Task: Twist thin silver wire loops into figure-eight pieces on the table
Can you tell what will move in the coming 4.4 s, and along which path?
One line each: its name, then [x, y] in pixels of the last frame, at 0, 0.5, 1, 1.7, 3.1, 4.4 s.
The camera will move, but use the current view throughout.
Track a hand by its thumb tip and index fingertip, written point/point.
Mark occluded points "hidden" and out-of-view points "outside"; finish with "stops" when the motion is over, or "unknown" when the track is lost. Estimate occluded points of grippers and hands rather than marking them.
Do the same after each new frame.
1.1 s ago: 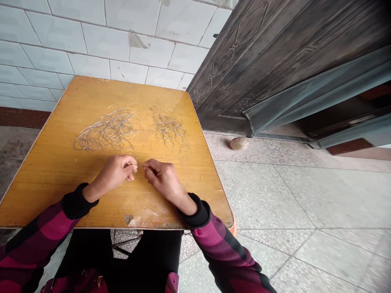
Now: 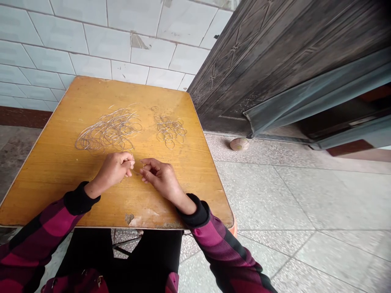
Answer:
thin silver wire loop: [138, 166] [138, 164] [137, 167] [139, 164] [141, 162] [163, 165]
left hand: [131, 162]/[132, 167] [133, 159]/[132, 165] [135, 161]/[134, 168] [135, 158]/[136, 160] [131, 159]/[134, 149] [139, 170]/[138, 173]
right hand: [141, 170]/[138, 163] [140, 170]/[137, 161] [140, 174]/[138, 172] [145, 165]/[145, 167] [152, 161]/[149, 165] [171, 155]/[166, 156]

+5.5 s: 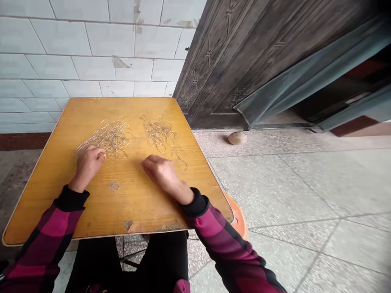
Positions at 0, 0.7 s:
left hand: [105, 154]/[107, 155] [123, 168]/[120, 176]
right hand: [145, 164]/[143, 167] [132, 170]/[129, 168]

